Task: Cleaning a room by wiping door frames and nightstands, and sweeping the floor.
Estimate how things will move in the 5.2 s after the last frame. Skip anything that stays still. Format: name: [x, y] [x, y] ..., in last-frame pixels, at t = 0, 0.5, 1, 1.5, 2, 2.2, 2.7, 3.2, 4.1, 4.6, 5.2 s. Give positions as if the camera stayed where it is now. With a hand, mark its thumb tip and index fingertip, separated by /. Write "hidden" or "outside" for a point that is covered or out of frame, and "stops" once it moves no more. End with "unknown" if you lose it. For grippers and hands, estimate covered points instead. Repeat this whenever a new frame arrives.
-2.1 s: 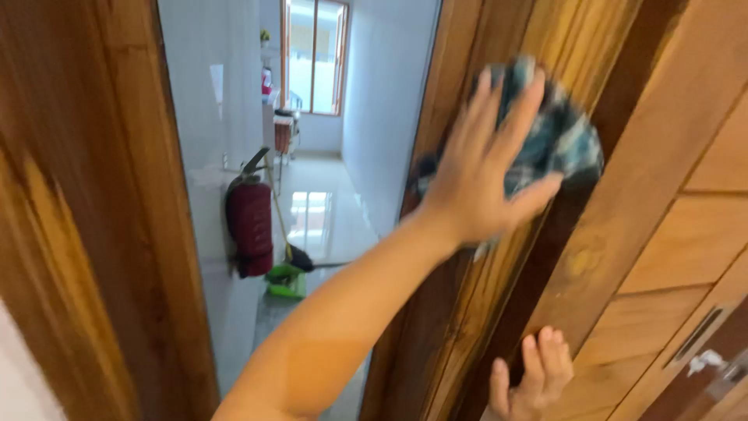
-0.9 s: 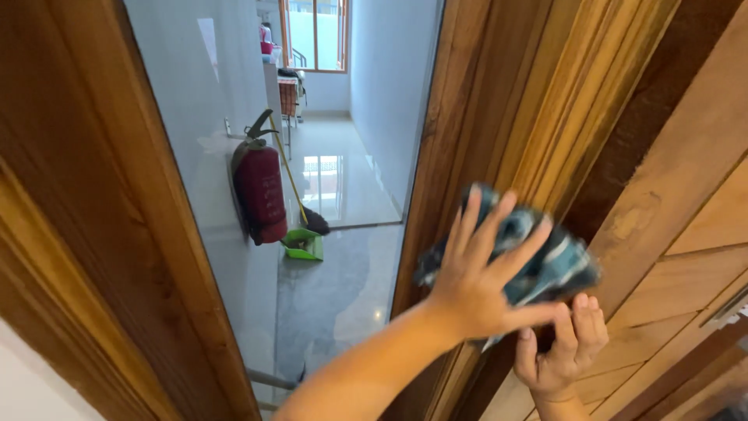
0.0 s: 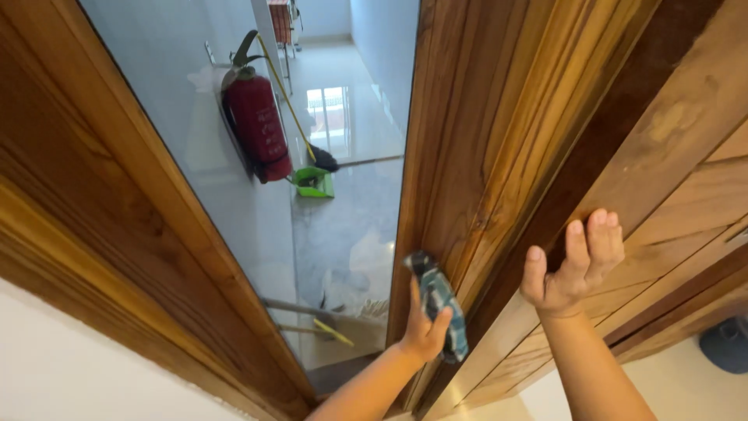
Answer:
blue plaid cloth: [439, 304] [547, 157] [443, 324] [444, 199] [439, 278] [484, 161] [424, 307] [518, 205] [462, 261] [422, 348] [426, 311]
left hand: [445, 311]/[422, 274] [566, 201]/[586, 165] [452, 346]/[459, 331] [455, 220]/[433, 170] [447, 293]/[432, 254] [498, 196]/[480, 133] [435, 319]/[413, 282] [535, 249]/[514, 196] [483, 296]/[452, 245] [437, 364]/[401, 324] [444, 336]/[426, 291]
right hand: [537, 249]/[575, 221] [543, 256]/[579, 227] [536, 254]/[570, 226] [536, 258]/[570, 230] [538, 253]/[571, 227] [539, 254]/[572, 228] [537, 250]/[571, 224] [542, 256]/[574, 230] [543, 253]/[578, 223] [565, 261]/[573, 243] [471, 340]/[472, 332]

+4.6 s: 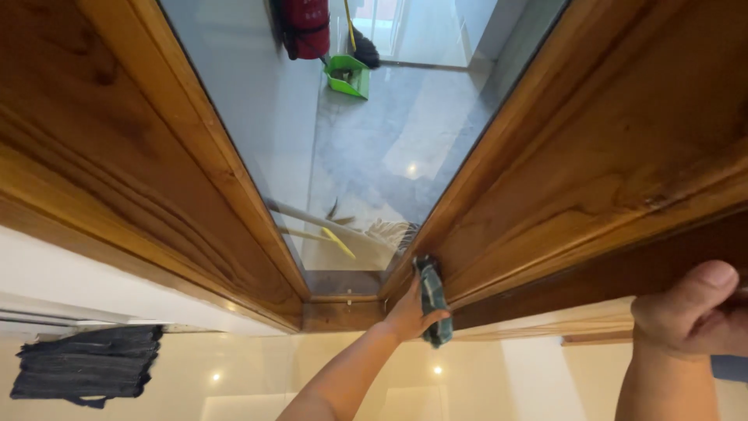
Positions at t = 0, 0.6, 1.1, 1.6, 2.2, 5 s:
blue plaid cloth: [434, 299] [458, 270] [399, 306] [459, 302] [411, 315] [323, 314]
left hand: [447, 320]/[417, 267] [470, 304]/[464, 247] [406, 319]/[396, 291] [461, 324]/[468, 314] [412, 336]/[416, 323] [332, 323]/[334, 310]
right hand: [696, 277]/[713, 252] [503, 319]/[515, 318] [458, 317]/[486, 314] [459, 337]/[489, 329] [456, 331]/[469, 319] unknown

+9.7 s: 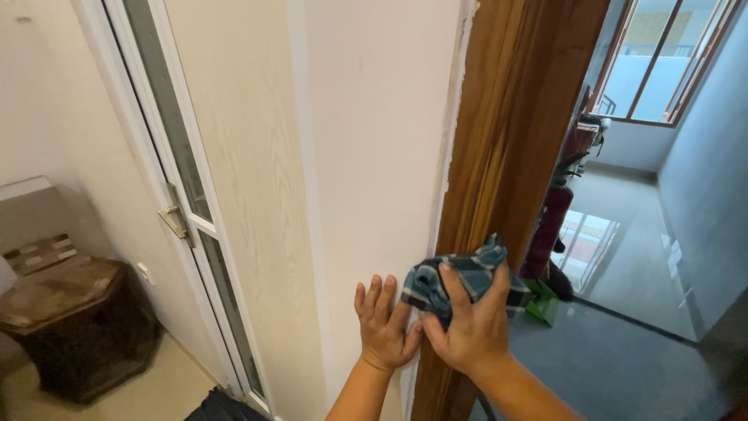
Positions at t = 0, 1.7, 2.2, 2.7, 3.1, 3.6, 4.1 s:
blue plaid cloth: [462, 283] [578, 114] [495, 346] [503, 349] [509, 350] [546, 261] [432, 397]
left hand: [418, 317]/[409, 286] [415, 319]/[403, 286] [416, 322]/[403, 289] [415, 322]/[404, 289] [415, 322]/[405, 291] [413, 320]/[405, 288] [376, 299]/[353, 271]
right hand: [430, 305]/[446, 258] [533, 76]/[548, 55] [475, 354]/[483, 329] unknown

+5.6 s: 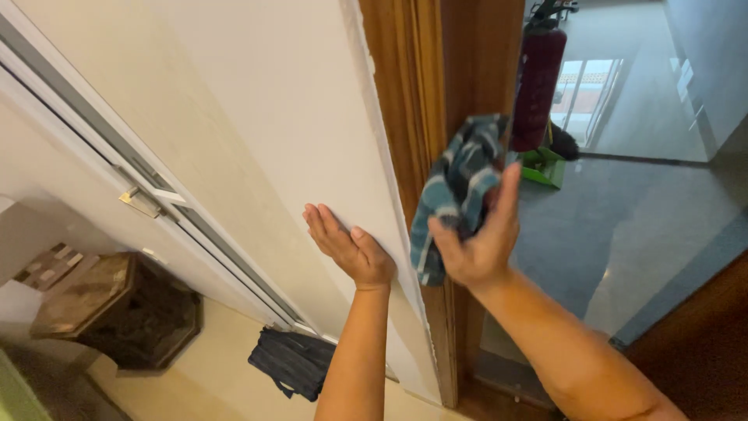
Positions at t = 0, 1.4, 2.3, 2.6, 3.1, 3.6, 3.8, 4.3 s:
blue plaid cloth: [458, 193] [454, 324] [499, 235] [494, 302] [456, 206] [460, 321] [456, 234] [461, 341]
left hand: [356, 230]/[321, 207] [356, 232]/[320, 208] [354, 233]/[319, 210] [353, 233]/[318, 209] [352, 233]/[317, 209] [353, 227]/[318, 205] [352, 229]/[316, 207] [388, 321]/[371, 307]
right hand: [443, 222]/[484, 182] [437, 348]/[441, 323] [475, 263]/[495, 230] [480, 321]/[467, 302] [428, 257]/[470, 198] [443, 329]/[442, 332] [421, 291]/[431, 259] [451, 368]/[442, 347]

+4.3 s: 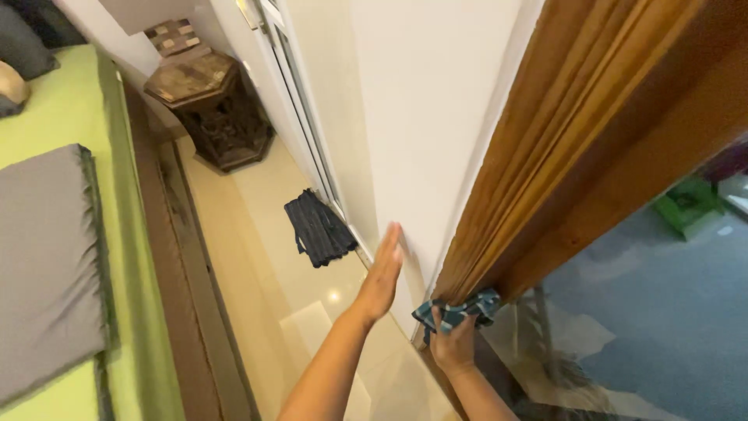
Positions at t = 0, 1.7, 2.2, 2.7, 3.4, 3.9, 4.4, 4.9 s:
blue plaid cloth: [458, 312] hidden [523, 292] [479, 320] [461, 315] [458, 319] [441, 339] [473, 330]
left hand: [398, 254]/[392, 230] [426, 290]/[409, 267] [428, 305]/[411, 280] [414, 310]/[407, 288] [409, 325]/[407, 308] [404, 327]/[406, 311] [392, 320]/[394, 305] [394, 320]/[398, 305]

